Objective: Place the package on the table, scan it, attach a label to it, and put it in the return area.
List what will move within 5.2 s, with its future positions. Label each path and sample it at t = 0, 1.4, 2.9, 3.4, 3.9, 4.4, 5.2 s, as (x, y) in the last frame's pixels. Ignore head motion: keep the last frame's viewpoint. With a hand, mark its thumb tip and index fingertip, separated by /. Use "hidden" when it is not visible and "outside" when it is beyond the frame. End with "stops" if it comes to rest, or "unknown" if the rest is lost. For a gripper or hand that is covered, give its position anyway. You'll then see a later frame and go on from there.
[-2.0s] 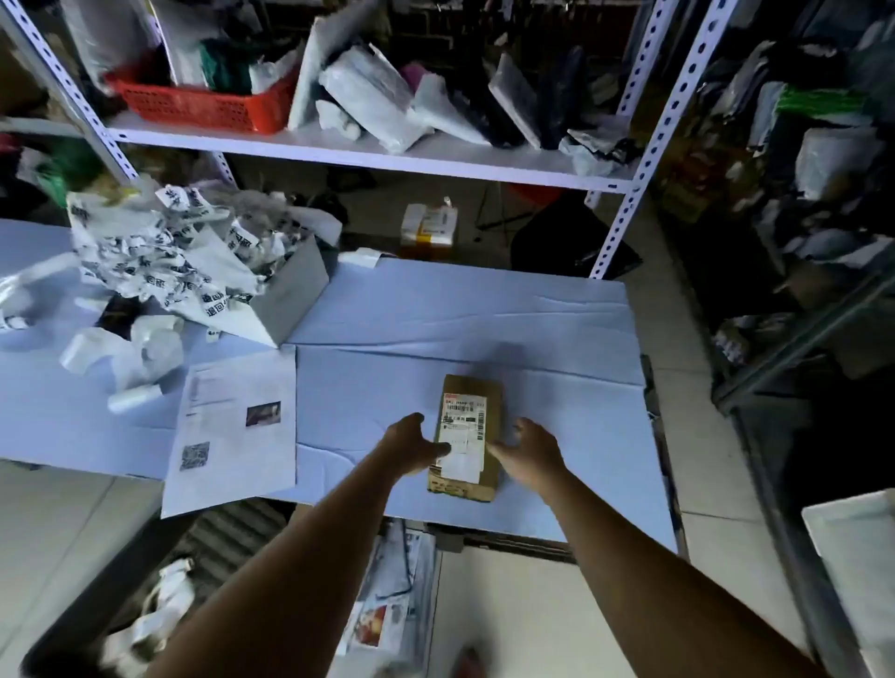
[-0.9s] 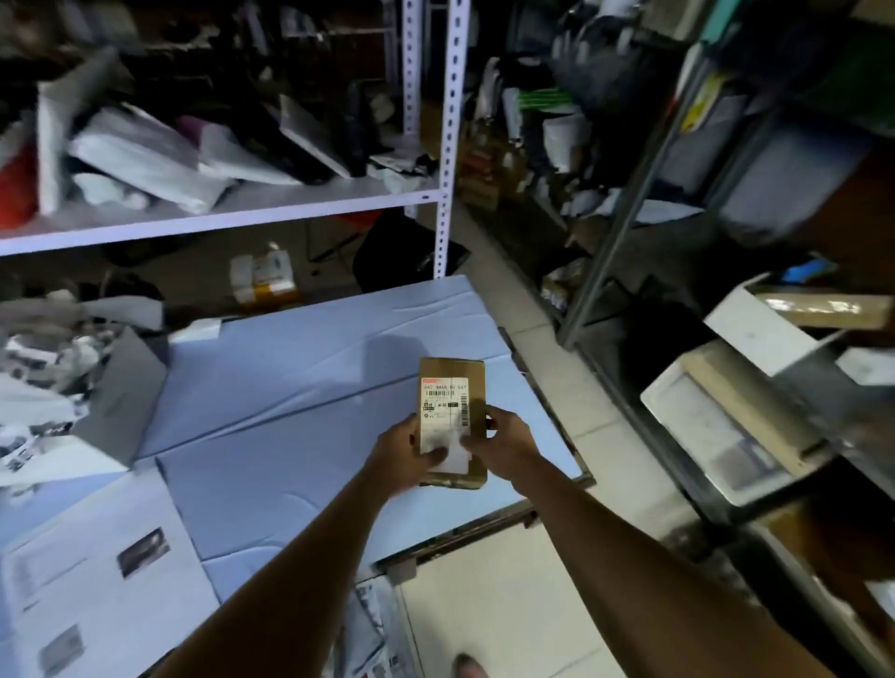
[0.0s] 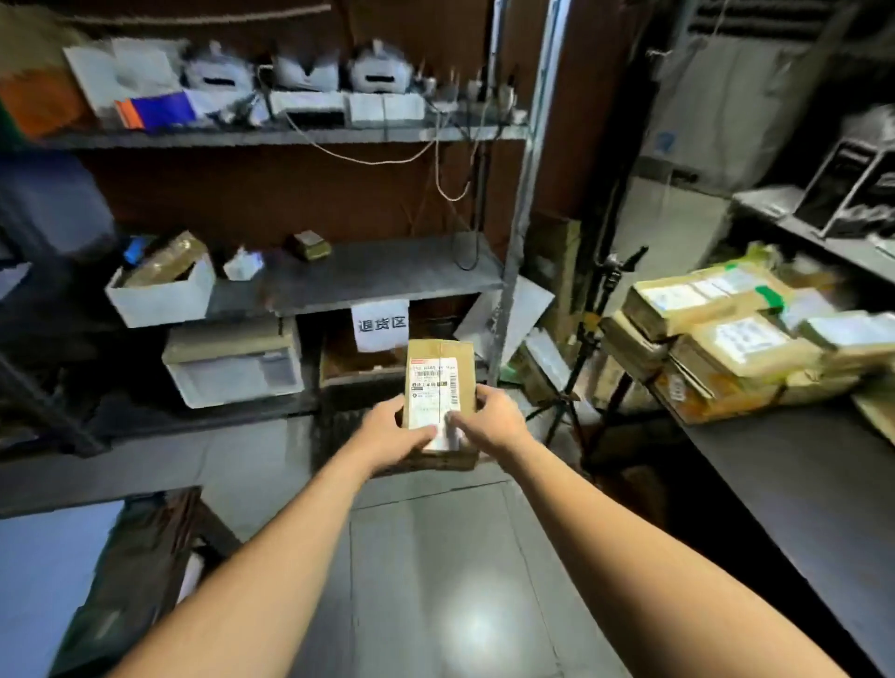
small narrow cardboard box: (441, 396) outside outside outside outside outside outside
left hand: (434, 431)/(431, 398) outside outside outside outside outside outside
right hand: (450, 418)/(456, 399) outside outside outside outside outside outside

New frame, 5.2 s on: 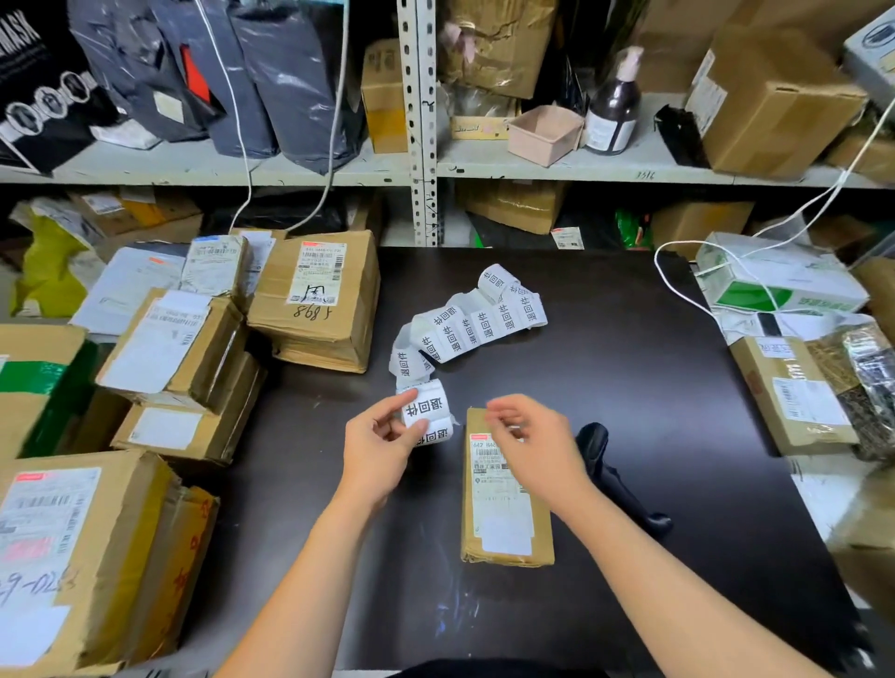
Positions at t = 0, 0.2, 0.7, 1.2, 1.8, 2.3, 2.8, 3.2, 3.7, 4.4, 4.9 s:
white return sticker: hidden hidden hidden hidden (430, 424) (383, 408) (408, 423) (487, 415) (496, 425) stops
left hand: (424, 422)/(417, 392) (419, 438)/(409, 393) (410, 432)/(397, 393) (423, 436)/(422, 409) (422, 434)/(432, 433) (369, 408)/(365, 397) (396, 429)/(387, 388) (465, 415)/(462, 407) (479, 421)/(486, 420) (478, 427)/(487, 411) (491, 482)/(485, 443)
right hand: (492, 422)/(485, 411) (435, 432)/(438, 404) (433, 447)/(426, 446) (432, 427)/(419, 437) (428, 434)/(426, 441) (446, 422)/(449, 426) (430, 419)/(432, 390) (506, 420)/(513, 410) (513, 433)/(508, 425) (515, 429)/(504, 421) (516, 465)/(516, 452)

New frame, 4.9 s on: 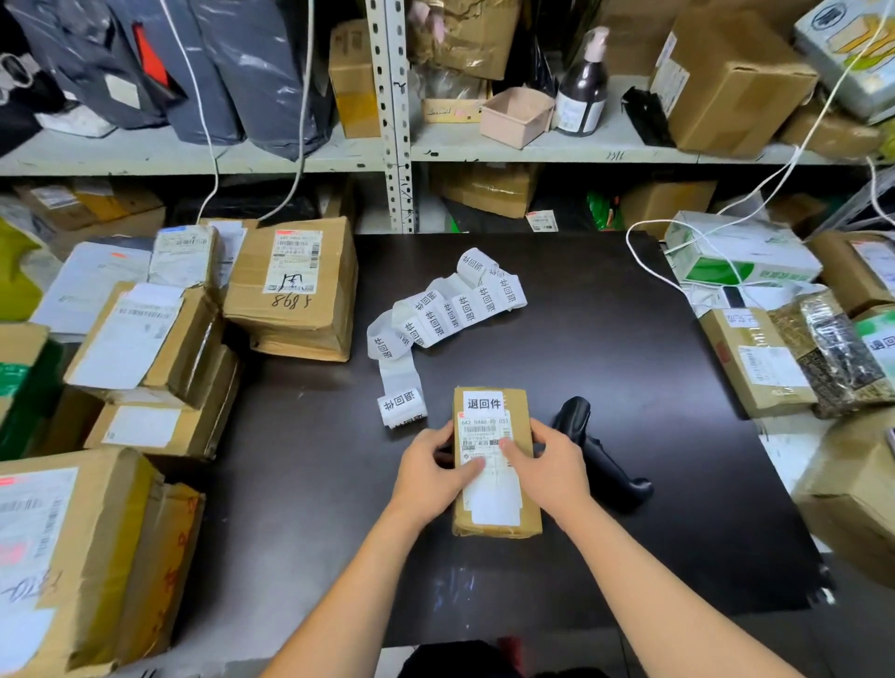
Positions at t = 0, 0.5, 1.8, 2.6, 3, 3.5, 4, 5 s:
small narrow cardboard box: (495, 461) (462, 539) hidden outside outside outside outside hidden
white return sticker: (484, 404) (423, 444) hidden outside outside outside outside hidden
left hand: (481, 460)/(473, 422) (439, 507)/(419, 467) unknown
right hand: (504, 441)/(503, 429) (456, 476)/(452, 451) unknown

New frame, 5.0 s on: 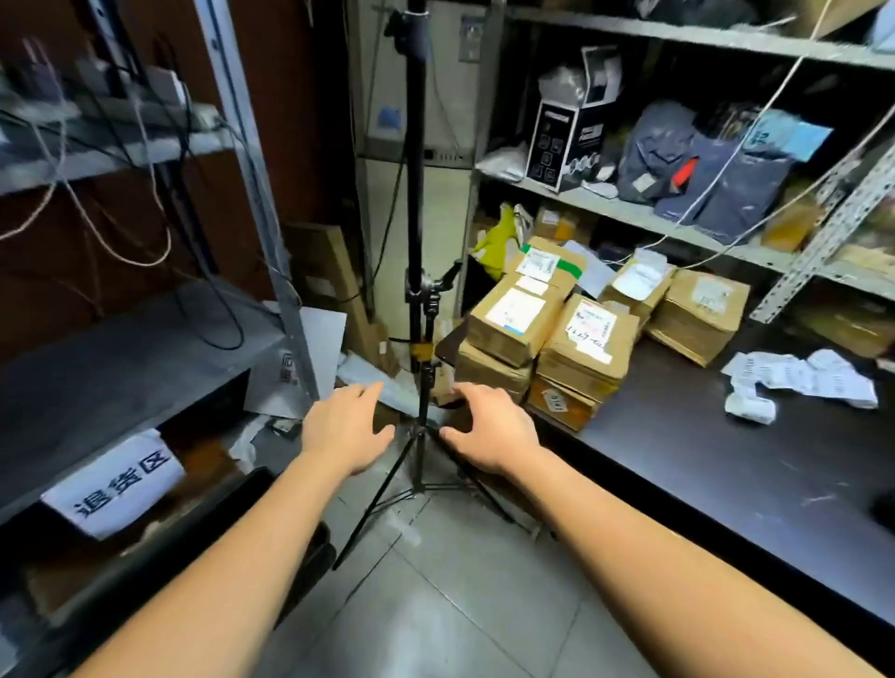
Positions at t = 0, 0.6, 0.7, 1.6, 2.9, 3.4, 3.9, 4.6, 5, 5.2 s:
cardboard box with handwritten numbers and red stamp: (589, 344) (626, 328) (619, 325) (765, 355) (894, 477) outside outside outside stops
left hand: (397, 419)/(382, 375) (601, 334)/(581, 321) (592, 335)/(578, 329) (735, 367)/(705, 342) (871, 494)/(812, 455) (891, 484)/(822, 450) outside/(823, 448) (765, 400)/(749, 385) (773, 403)/(786, 388) (775, 404)/(791, 377)
right hand: (440, 426)/(453, 383) (633, 350)/(641, 339) (630, 347)/(636, 341) (769, 369)/(776, 362) outside outside outside outside outside outside

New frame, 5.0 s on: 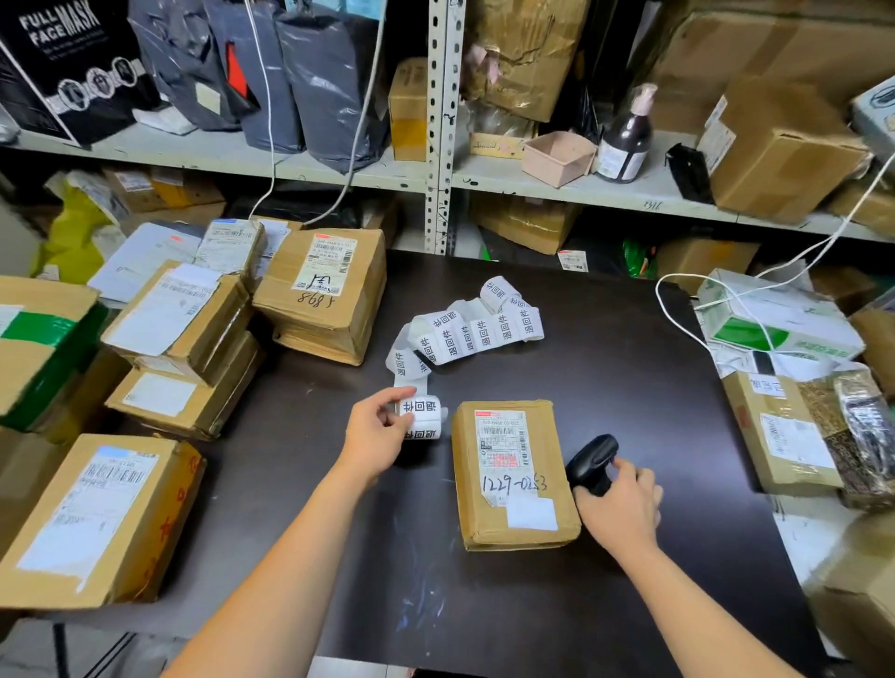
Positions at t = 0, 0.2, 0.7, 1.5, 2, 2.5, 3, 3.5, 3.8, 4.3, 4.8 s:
black handheld barcode scanner: (593, 468) (595, 454) (602, 493) stops
white return sticker: hidden hidden hidden hidden (444, 435) (419, 430) (344, 396) (398, 423) (473, 458) (518, 504) (520, 507)
left hand: (408, 418)/(415, 392) (403, 427)/(410, 383) (419, 442)/(420, 389) (436, 446)/(424, 390) (441, 436)/(449, 433) (401, 427)/(415, 440) (330, 386)/(319, 372) (396, 424)/(384, 388) (453, 451)/(444, 434) (492, 490)/(499, 492) (496, 499)/(482, 484)
right hand: (577, 488)/(610, 469) (587, 448)/(608, 429) (434, 417)/(446, 392) (439, 435)/(428, 440) (440, 432)/(428, 440) (422, 435)/(418, 445) (412, 422)/(421, 421) (419, 420)/(426, 401) (488, 455)/(498, 442) (525, 495)/(522, 493) (538, 492)/(542, 477)

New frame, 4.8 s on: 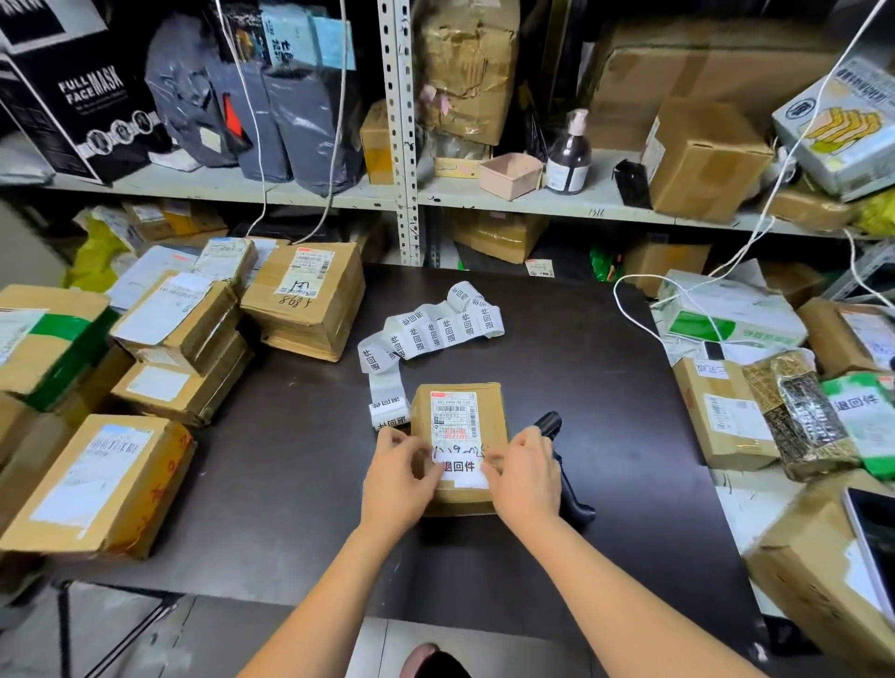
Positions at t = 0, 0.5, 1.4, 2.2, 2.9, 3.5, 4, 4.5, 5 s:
cardboard box with handwritten numbers and red stamp: (459, 445) (451, 451) outside outside outside outside outside hidden hidden
white return sticker: (460, 466) (444, 472) outside outside outside outside outside hidden hidden
left hand: (444, 464)/(433, 452) (421, 467)/(412, 443) outside outside outside outside outside outside outside
right hand: (483, 458)/(490, 447) (482, 461)/(478, 445) outside outside outside outside outside outside outside

